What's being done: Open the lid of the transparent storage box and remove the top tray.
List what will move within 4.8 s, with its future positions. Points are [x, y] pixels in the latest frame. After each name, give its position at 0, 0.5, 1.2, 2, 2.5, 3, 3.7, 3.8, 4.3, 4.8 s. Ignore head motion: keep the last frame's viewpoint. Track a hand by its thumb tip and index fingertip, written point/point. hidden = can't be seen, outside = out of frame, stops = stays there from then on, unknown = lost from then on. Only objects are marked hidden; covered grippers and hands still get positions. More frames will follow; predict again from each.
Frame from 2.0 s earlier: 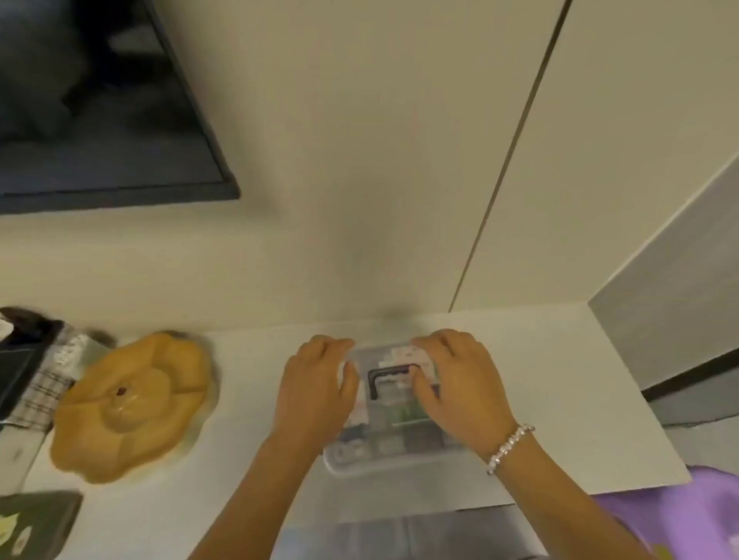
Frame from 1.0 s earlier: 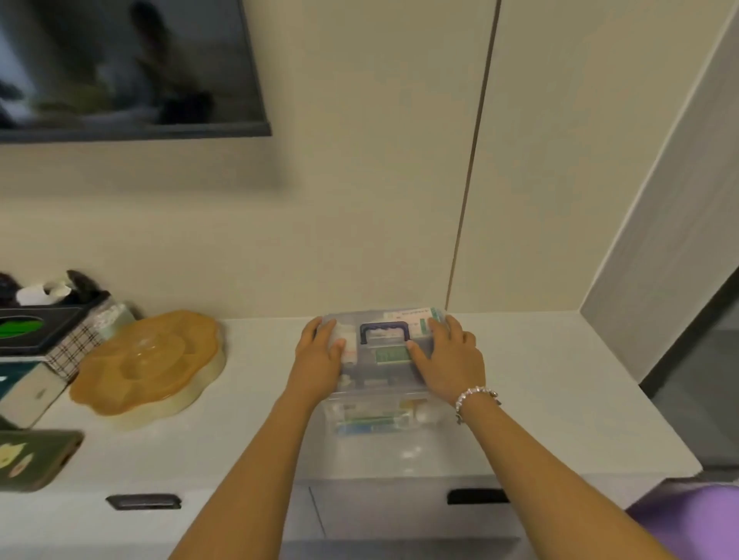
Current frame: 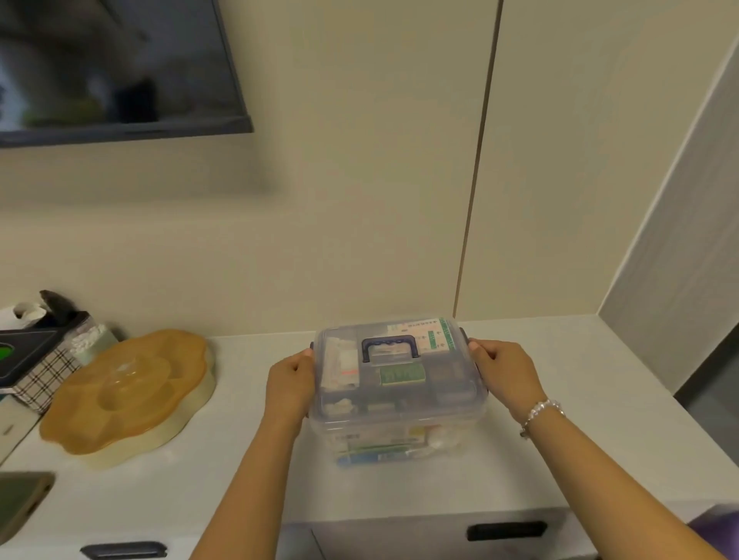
transparent lid with purple handle: [395, 372] [394, 368] [395, 356] [599, 319] [603, 357] [603, 377] [612, 370] stops
purple compartment tray: [395, 375] [395, 375] [395, 375] [395, 375] [395, 375] [395, 375] [395, 375] [395, 375] [395, 375] [424, 345]
left hand: [305, 351]/[316, 371] [297, 345]/[315, 358] [324, 331]/[318, 323] [582, 247]/[514, 231] [587, 316]/[567, 330] [578, 395]/[583, 390] [511, 362]/[517, 344] [477, 358]/[481, 339] [357, 367]/[335, 343] [357, 340]/[355, 335]
right hand: [475, 344]/[472, 372] [479, 341]/[478, 371] [476, 337]/[467, 337] [738, 316]/[712, 308] [622, 370]/[622, 367] [616, 430]/[613, 423] [550, 374]/[541, 369] [525, 370]/[519, 363] [458, 356]/[469, 339] [486, 339]/[485, 326]

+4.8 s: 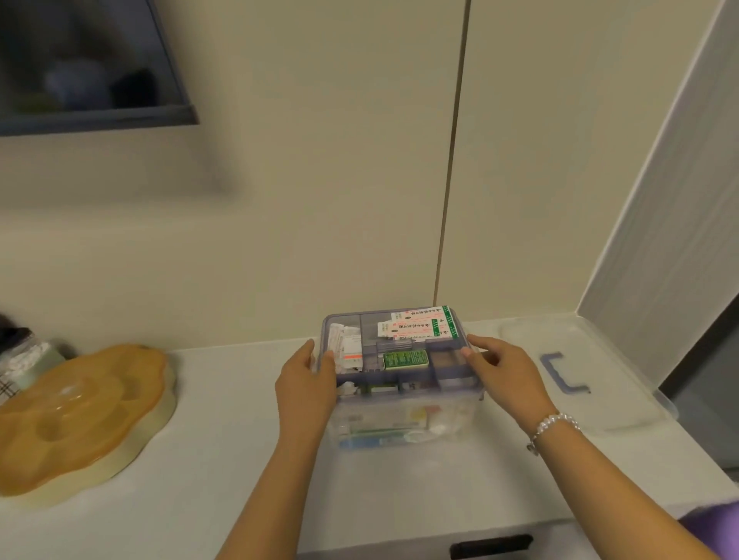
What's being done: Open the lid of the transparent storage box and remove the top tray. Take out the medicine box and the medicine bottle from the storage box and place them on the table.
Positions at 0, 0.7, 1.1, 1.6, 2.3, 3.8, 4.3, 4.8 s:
purple compartment tray: [398, 356] [398, 349] [427, 340] [562, 333] [575, 369] [569, 363] stops
white medicine box with landscape picture: hidden hidden hidden [360, 379] [360, 379] [387, 380] [383, 377] [387, 367]
left hand: [326, 352]/[325, 346] [325, 342]/[320, 329] [347, 323]/[340, 305] [453, 346]/[445, 324] [486, 381]/[477, 360] [399, 370]/[378, 344] [383, 357]/[385, 352] [378, 340]/[372, 319]
right hand: [464, 346]/[464, 332] [461, 331]/[463, 326] [499, 334]/[498, 337] [631, 365]/[629, 375] [601, 397]/[604, 407] [435, 363]/[444, 343] [398, 368]/[399, 350] [405, 347]/[401, 331]

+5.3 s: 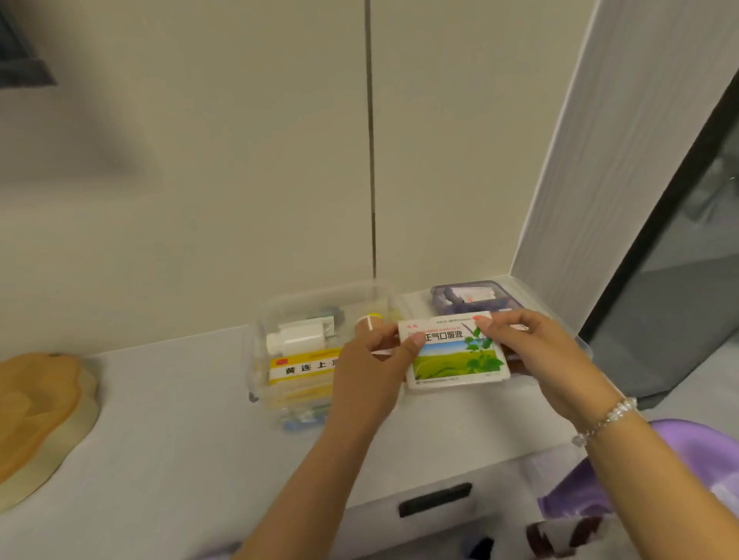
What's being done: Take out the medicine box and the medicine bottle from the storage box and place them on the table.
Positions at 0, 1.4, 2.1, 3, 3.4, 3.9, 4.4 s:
white medicine box with landscape picture: [454, 351] [478, 415] stops
medicine bottle with brown label: hidden hidden [376, 329] [383, 328] [376, 307] [445, 314] [467, 346]
left hand: [418, 335]/[416, 327] [405, 338]/[413, 331] [394, 334]/[361, 326] [397, 346]/[386, 355] [390, 306]/[376, 302] [444, 308]/[413, 301] [402, 327]/[396, 319]
right hand: [476, 317]/[478, 324] [447, 341]/[447, 337] [399, 327]/[399, 319] [408, 321]/[397, 314] [406, 306]/[396, 298] [477, 308]/[459, 291] [456, 338]/[460, 311]

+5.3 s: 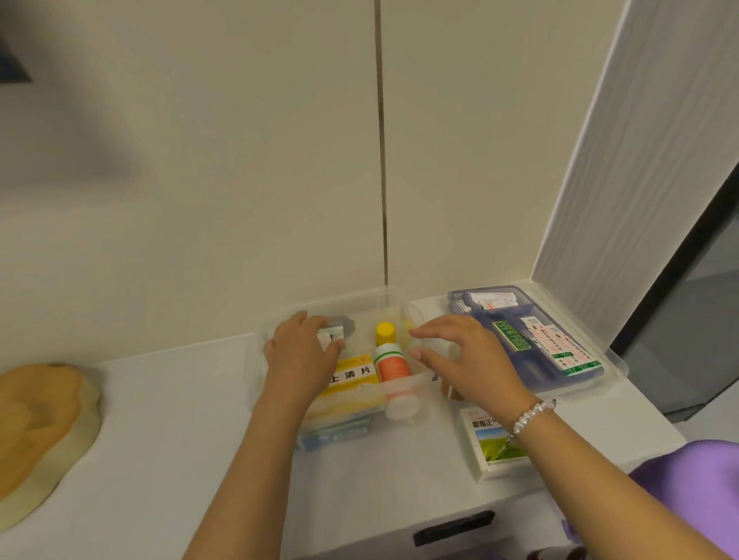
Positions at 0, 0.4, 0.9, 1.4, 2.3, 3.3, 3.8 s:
white medicine bottle with blue stripe: [316, 348] [323, 346] [328, 345] [345, 328] [457, 413] [439, 418] [439, 418]
left hand: [338, 332]/[326, 311] [332, 348]/[315, 329] [327, 352]/[315, 325] [352, 320]/[352, 304] [422, 361]/[422, 345] [397, 368]/[403, 372] [321, 346]/[322, 340]
right hand: [412, 346]/[407, 326] [371, 350]/[373, 333] [365, 349]/[365, 333] [361, 342]/[359, 291] [445, 414]/[449, 375] [431, 390]/[439, 362] [355, 364]/[353, 347]

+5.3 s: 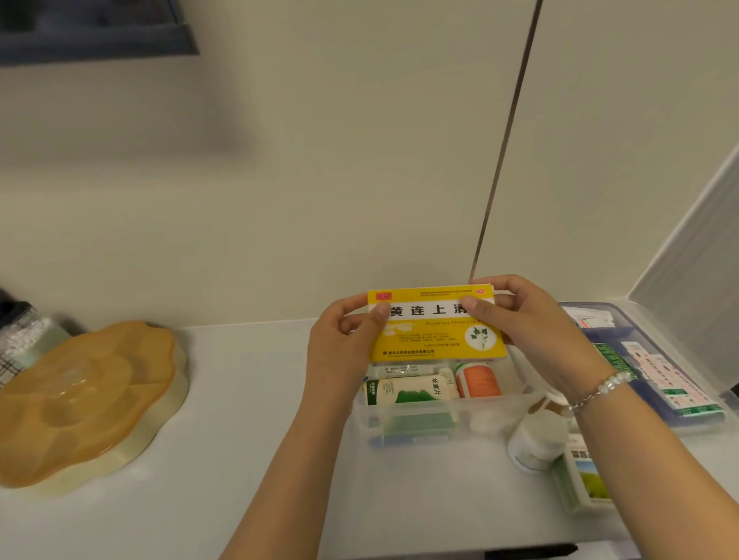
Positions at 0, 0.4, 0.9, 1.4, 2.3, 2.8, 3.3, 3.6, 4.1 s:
yellow medicine box: [435, 323] [610, 407] [701, 495] [661, 482] stops
green and white medicine box: [410, 390] [410, 390] [410, 390] [410, 390] [410, 390] [411, 393] [419, 385] [477, 352] [658, 386]
left hand: [383, 301]/[374, 291] [522, 372]/[514, 356] [639, 497]/[650, 480] [614, 480]/[611, 465] [460, 356]/[464, 354] [432, 380]/[428, 384] [440, 367]/[444, 356] [488, 315]/[491, 303] [560, 367]/[561, 352]
right hand: [462, 299]/[465, 285] [621, 376]/[611, 362] [685, 445]/[705, 446] [665, 441]/[677, 427] [488, 364]/[486, 347] [449, 364]/[442, 356] [457, 352]/[450, 336] [510, 325]/[490, 299] [683, 360]/[671, 338]

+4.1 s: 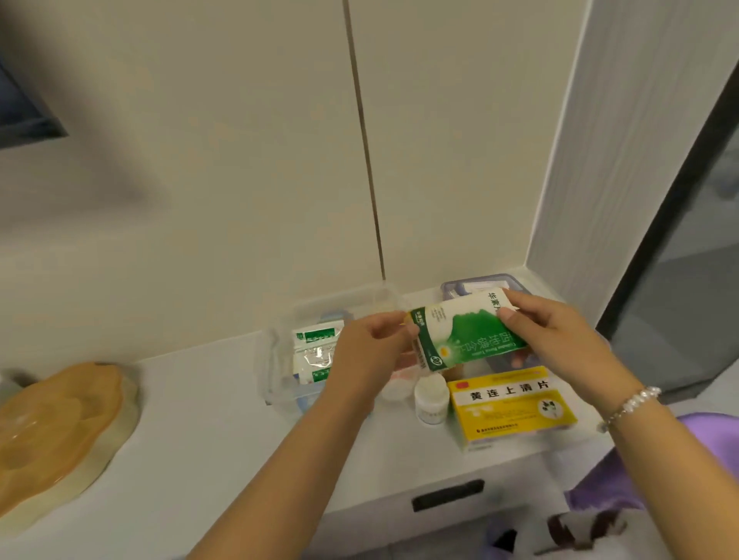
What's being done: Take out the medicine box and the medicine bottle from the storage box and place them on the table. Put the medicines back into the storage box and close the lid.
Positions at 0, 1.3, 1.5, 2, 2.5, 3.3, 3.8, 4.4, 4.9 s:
green and white medicine box: [468, 329] [492, 401] stops
blue and green medicine box: [323, 396] [323, 396] [323, 396] [323, 396] [323, 385] [308, 342] [274, 442] [295, 475] [290, 489]
left hand: [411, 330]/[416, 318] [411, 347]/[427, 347] [363, 335]/[378, 334] [344, 360]/[350, 360] [344, 377]/[347, 370] [306, 322]/[303, 309] [249, 416]/[240, 416] [273, 462]/[261, 451] [273, 428]/[272, 428]
right hand: [496, 307]/[482, 292] [462, 334]/[466, 322] [399, 334]/[401, 323] [350, 350]/[351, 345] [353, 345]/[351, 344] [351, 331]/[349, 320] [308, 424]/[314, 412] [321, 461]/[334, 457] [323, 431]/[328, 421]

